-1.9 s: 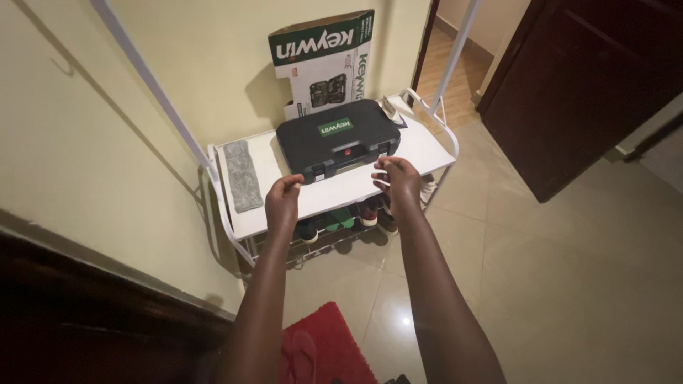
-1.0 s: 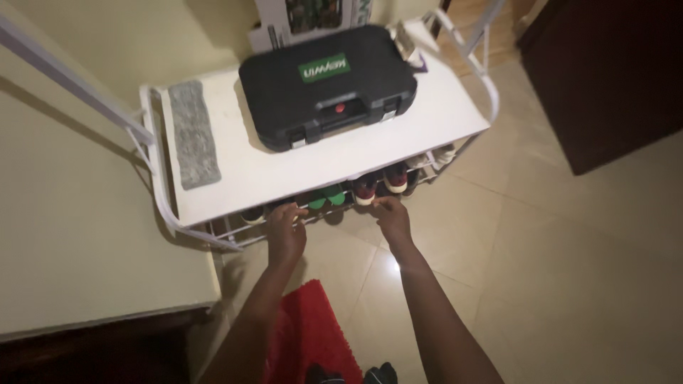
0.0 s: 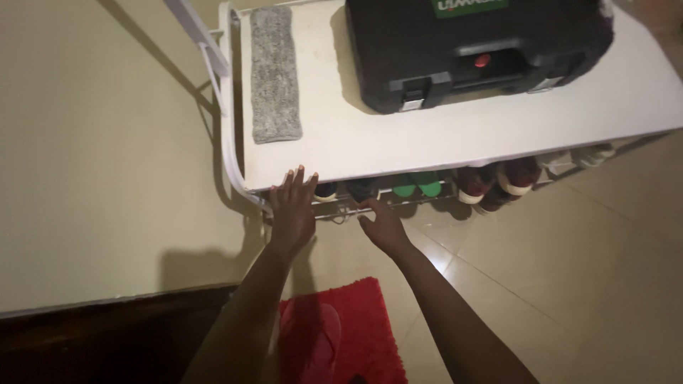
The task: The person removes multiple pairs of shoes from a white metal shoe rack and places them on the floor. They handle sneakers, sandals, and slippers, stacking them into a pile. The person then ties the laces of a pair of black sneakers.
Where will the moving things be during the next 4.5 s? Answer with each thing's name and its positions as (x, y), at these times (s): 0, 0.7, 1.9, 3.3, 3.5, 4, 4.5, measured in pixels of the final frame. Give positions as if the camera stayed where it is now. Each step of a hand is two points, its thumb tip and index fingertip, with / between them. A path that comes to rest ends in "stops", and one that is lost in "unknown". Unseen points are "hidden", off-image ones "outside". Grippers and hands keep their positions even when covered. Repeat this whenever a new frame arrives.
pair of black sneakers: (346, 192) (335, 195) (396, 295) outside stops
left hand: (304, 211)/(315, 176) (311, 226)/(305, 180) (375, 300)/(354, 279) (437, 325)/(439, 308) (428, 277)/(431, 260) (403, 211)/(411, 198) (405, 202)/(410, 193)
right hand: (360, 219)/(363, 209) (341, 212)/(335, 188) (394, 328)/(407, 310) (459, 304)/(464, 302) (444, 266)/(449, 261) (431, 258)/(439, 249) (436, 257)/(452, 243)

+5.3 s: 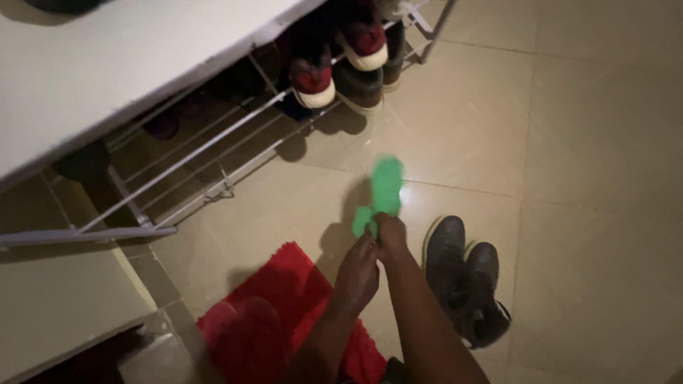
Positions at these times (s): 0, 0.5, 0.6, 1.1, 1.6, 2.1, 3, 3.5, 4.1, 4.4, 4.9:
pair of green insoles: (381, 196) (480, 249) (473, 261) (498, 280) stops
pair of maroon sneakers: (334, 55) (334, 55) (334, 55) (334, 55) (334, 55) (322, 42) (344, 66) (381, 120) (439, 157) (456, 188) (458, 202)
left hand: (370, 262)/(379, 250) (388, 274)/(399, 261) (394, 274)/(403, 261) (337, 233)/(340, 220) (298, 164)/(294, 141) (281, 91)/(268, 76) (285, 103)/(278, 91) (324, 115)/(309, 103) (383, 127)/(379, 119) (406, 144)/(403, 137) (408, 146)/(408, 147)
right hand: (375, 215)/(371, 215) (463, 265)/(440, 257) (453, 272)/(421, 268) (393, 194)/(370, 200) (345, 122)/(334, 127) (293, 75)/(312, 48) (294, 105)/(309, 93) (345, 87)/(356, 85) (414, 121)/(424, 125) (422, 156)/(438, 147) (432, 175)/(437, 172)

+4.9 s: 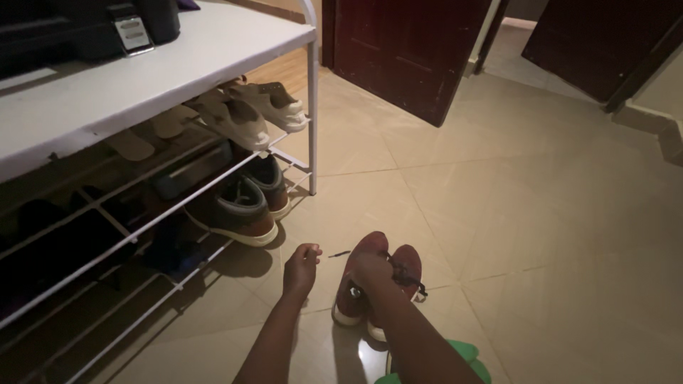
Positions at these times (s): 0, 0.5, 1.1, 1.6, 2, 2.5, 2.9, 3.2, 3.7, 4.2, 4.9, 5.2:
pair of dark green high-top shoes: (243, 203) (243, 203) (239, 203) (275, 214) (348, 247) (347, 255) (353, 264) stops
left hand: (315, 247)/(318, 249) (255, 247)/(256, 230) (186, 257)/(175, 245) (257, 255)/(249, 241) (304, 269)/(292, 264) (307, 245)/(303, 237) (237, 213)/(220, 182) (209, 230)/(180, 186) (219, 238)/(189, 198) stops
right hand: (357, 275)/(361, 271) (276, 234)/(281, 199) (255, 215)/(253, 203) (289, 247)/(296, 226) (382, 233)/(378, 225) (345, 216)/(351, 215) (284, 200)/(284, 200) (268, 204)/(267, 201) (250, 179)/(249, 151) (254, 141)/(243, 117) (260, 139)/(256, 115) (266, 132)/(250, 118)

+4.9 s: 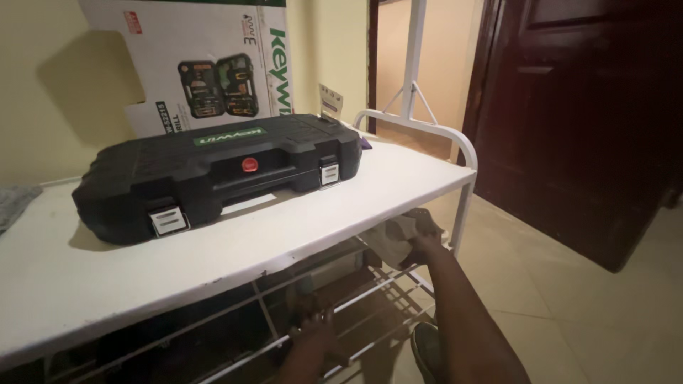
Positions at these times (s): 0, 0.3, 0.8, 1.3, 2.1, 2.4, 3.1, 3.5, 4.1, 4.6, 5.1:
pair of white slip-on shoes: (403, 236) (402, 237) (446, 295) (542, 377) outside outside stops
blue striped sock: (298, 369) (298, 369) (298, 369) (298, 369) (298, 369) (298, 369) (298, 369) (298, 369) (293, 367) outside outside
left hand: (345, 365)/(328, 303) (347, 367)/(327, 306) (349, 363)/(333, 310) outside outside outside/(376, 370) outside outside outside outside outside/(226, 380)
right hand: (403, 263)/(401, 238) (412, 259)/(400, 243) (454, 348)/(458, 326) outside outside outside outside outside outside outside outside

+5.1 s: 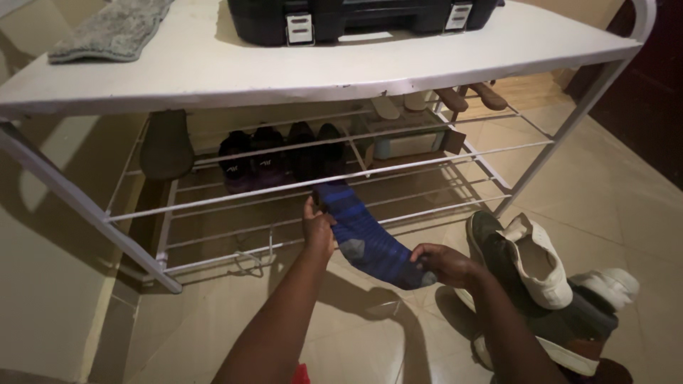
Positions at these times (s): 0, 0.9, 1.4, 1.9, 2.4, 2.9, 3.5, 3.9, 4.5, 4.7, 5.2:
blue striped sock: (368, 241) (372, 328) stops
white shoelace: (255, 257) (255, 257) (258, 254) (324, 243) (424, 225) (404, 227) (395, 244) (390, 249) (430, 313) stops
left hand: (334, 221)/(314, 194) (353, 263)/(356, 254) (280, 258)/(276, 247) (336, 228)/(338, 221) (421, 207)/(430, 204) (374, 225)/(381, 234) (359, 246)/(355, 244) (355, 246)/(352, 248) (355, 249)/(352, 249) (357, 250)/(354, 250) (348, 253)/(345, 252)
right hand: (422, 265)/(415, 261) (397, 279)/(389, 280) (395, 266)/(389, 266) (375, 265)/(370, 258) (392, 245)/(393, 232) (442, 204)/(424, 206) (395, 240)/(387, 228) (401, 245)/(399, 239) (428, 276)/(428, 275) (399, 279)/(398, 264) (382, 304)/(391, 301)

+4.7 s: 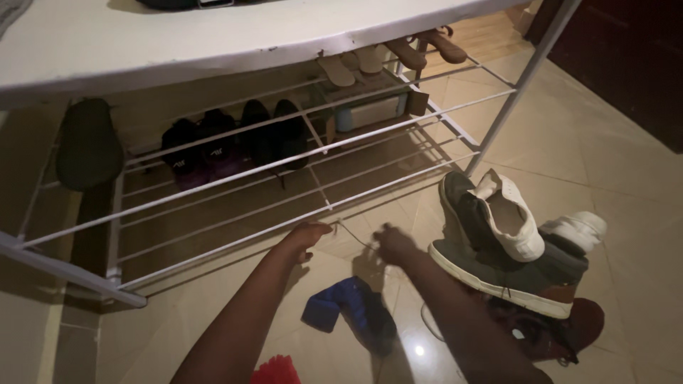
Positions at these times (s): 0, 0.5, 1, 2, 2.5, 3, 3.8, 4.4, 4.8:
blue striped sock: (352, 309) (352, 309) (355, 276) (414, 321) stops
gray insole: (89, 144) (89, 144) (89, 144) (89, 144) (89, 144) (77, 157) (389, 124) (524, 221) (503, 212)
left hand: (330, 229)/(328, 229) (322, 233)/(320, 232) (330, 237)/(327, 240) (323, 208)/(325, 202) (136, 163)/(131, 151) (98, 184)/(94, 159) (329, 164)/(345, 131) (432, 183)/(446, 168) (340, 157)/(346, 136)
right hand: (377, 252)/(375, 237) (364, 278)/(373, 274) (356, 275)/(357, 265) (338, 221)/(338, 216) (198, 171)/(194, 166) (133, 213)/(130, 173) (394, 132)/(398, 127) (534, 219)/(570, 211) (412, 159)/(424, 144)

